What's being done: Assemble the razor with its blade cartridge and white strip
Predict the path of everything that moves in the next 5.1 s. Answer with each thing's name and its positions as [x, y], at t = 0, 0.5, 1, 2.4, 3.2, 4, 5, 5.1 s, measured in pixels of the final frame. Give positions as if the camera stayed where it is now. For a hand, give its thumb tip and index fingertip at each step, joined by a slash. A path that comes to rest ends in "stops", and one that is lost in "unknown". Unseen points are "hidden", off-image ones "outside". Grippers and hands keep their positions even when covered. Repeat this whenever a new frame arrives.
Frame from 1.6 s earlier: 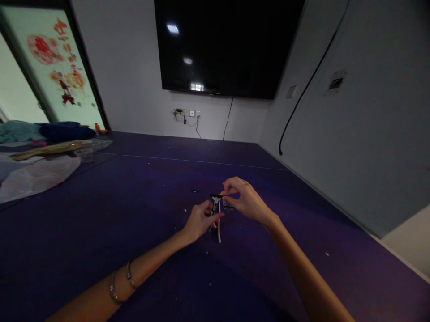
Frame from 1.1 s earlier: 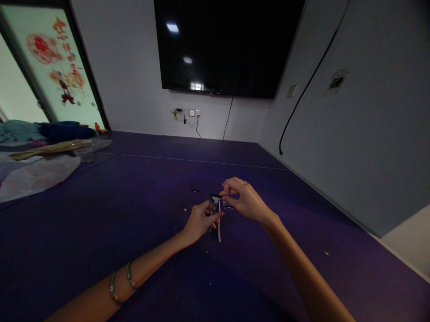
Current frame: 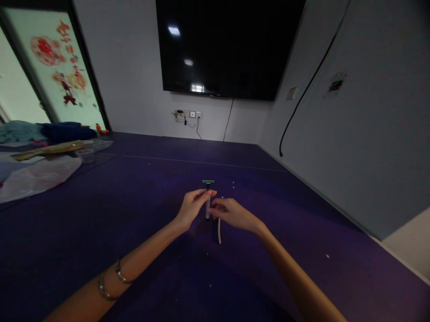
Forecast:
razor with grey and black handle: [208, 200] [206, 202] [206, 211] [214, 218] stops
small black blade cartridge: [195, 191] [195, 191] [195, 191] [195, 190] [194, 192] [206, 194] [222, 207] [222, 208]
left hand: [211, 192]/[215, 192] [187, 176]/[196, 181] [176, 173]/[184, 175] [191, 191]/[192, 190] [193, 191]/[194, 192] [202, 196]/[204, 195] [218, 209]/[221, 208] [218, 210]/[221, 209]
right hand: [209, 211]/[210, 215] [209, 209]/[214, 218] [211, 215]/[215, 221] [248, 205]/[248, 200] [248, 205]/[248, 200] [248, 206]/[248, 200] [228, 208]/[226, 205] [228, 209]/[225, 208]

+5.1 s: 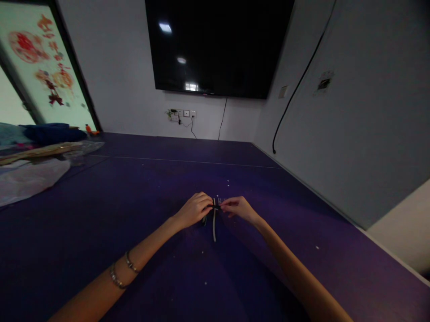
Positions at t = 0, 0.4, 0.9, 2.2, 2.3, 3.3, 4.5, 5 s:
razor with grey and black handle: [204, 219] [204, 219] [204, 219] [204, 219] [204, 219] [204, 219] [207, 205] [210, 194]
left hand: [213, 208]/[215, 207] [214, 209]/[216, 204] [220, 208]/[222, 196] [221, 208]/[224, 201] [221, 209]/[224, 202] [221, 200]/[222, 194] [208, 215]/[204, 218] [212, 204]/[206, 206]
right hand: [222, 207]/[220, 207] [223, 206]/[221, 206] [229, 201]/[227, 201] [228, 202]/[225, 202] [228, 202]/[225, 202] [235, 197]/[231, 196] [235, 196]/[232, 194] [214, 195]/[216, 192]

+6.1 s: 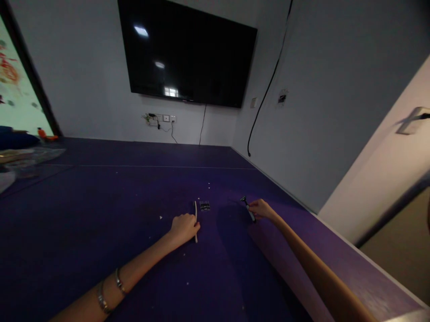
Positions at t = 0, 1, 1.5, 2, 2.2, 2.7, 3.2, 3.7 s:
long white strip: [196, 220] [201, 213] [216, 216] [253, 199] [262, 206] [261, 212] [261, 213] hidden
clear plastic cartridge tray: [205, 206] [205, 206] [205, 206] [206, 206] [206, 207] [204, 207] [204, 206] [215, 211]
left hand: [198, 222]/[193, 226] [201, 215]/[197, 219] [215, 219]/[211, 221] [206, 208]/[203, 211] [202, 206]/[202, 208] [205, 212]/[203, 202] [203, 211]/[204, 202] [213, 217]/[214, 206]
right hand: [248, 209]/[249, 212] [235, 205]/[232, 201] [213, 210]/[213, 208] [250, 197]/[248, 196] [258, 201]/[257, 202] [257, 208]/[258, 209] [257, 204]/[257, 205] [237, 214]/[232, 201]

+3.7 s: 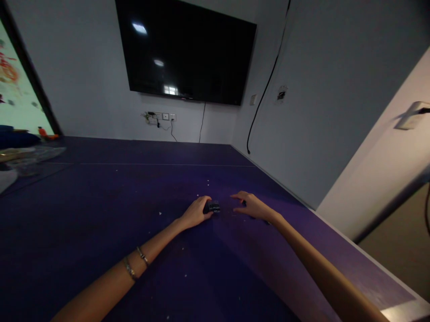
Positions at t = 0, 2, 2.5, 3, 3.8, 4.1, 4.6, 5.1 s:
clear plastic cartridge tray: [213, 207] [264, 204] stops
left hand: [212, 213]/[213, 202] [201, 213]/[201, 206] [196, 209]/[198, 205] [157, 201]/[159, 197] [156, 205]/[156, 200] stops
right hand: [235, 210]/[230, 197] [272, 207]/[263, 202] [237, 202]/[233, 201] [218, 207]/[217, 201] stops

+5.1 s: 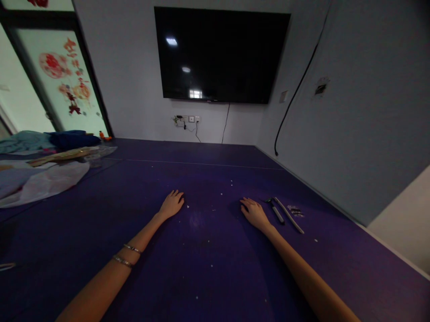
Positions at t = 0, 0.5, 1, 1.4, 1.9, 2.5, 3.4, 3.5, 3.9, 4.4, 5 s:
razor with grey and black handle: [277, 212] [277, 212] [276, 211] [270, 206] [234, 192] [226, 195] [207, 204] stops
long white strip: [289, 216] [289, 216] [289, 216] [289, 216] [289, 216] [289, 216] [289, 216] [289, 216] [288, 213] [270, 210] [220, 207]
left hand: [184, 199]/[183, 194] [183, 198]/[183, 193] [183, 198]/[183, 193] [197, 192]/[199, 193] [238, 193]/[235, 202] [228, 195]/[225, 203] [212, 200]/[207, 201] [212, 199]/[207, 202] [212, 203]/[206, 205] stops
right hand: [243, 207]/[240, 201] [277, 203]/[274, 201] [280, 214]/[278, 216] [272, 210]/[270, 213] [239, 202]/[238, 204] [230, 205]/[229, 204] [289, 213]/[291, 215] [290, 214]/[293, 216] [283, 212]/[289, 218] [268, 210]/[272, 217] [219, 206]/[222, 208]

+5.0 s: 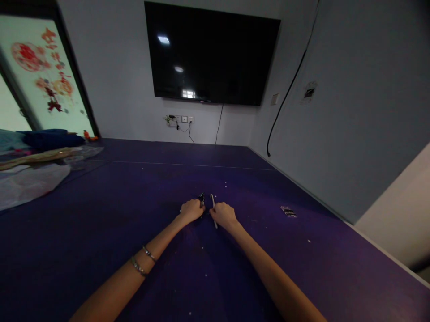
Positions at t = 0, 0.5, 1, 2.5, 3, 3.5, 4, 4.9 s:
clear plastic cartridge tray: [289, 212] [289, 212] [289, 212] hidden [237, 201] [221, 203] stops
left hand: [204, 207]/[200, 209] [204, 207]/[200, 210] [191, 194]/[189, 202] [190, 197]/[187, 205] [191, 199]/[189, 207] [192, 201]/[191, 207] [192, 201]/[191, 208] [188, 196]/[186, 203]
right hand: [213, 208]/[216, 211] [209, 209]/[213, 210] [249, 202]/[248, 204] unknown

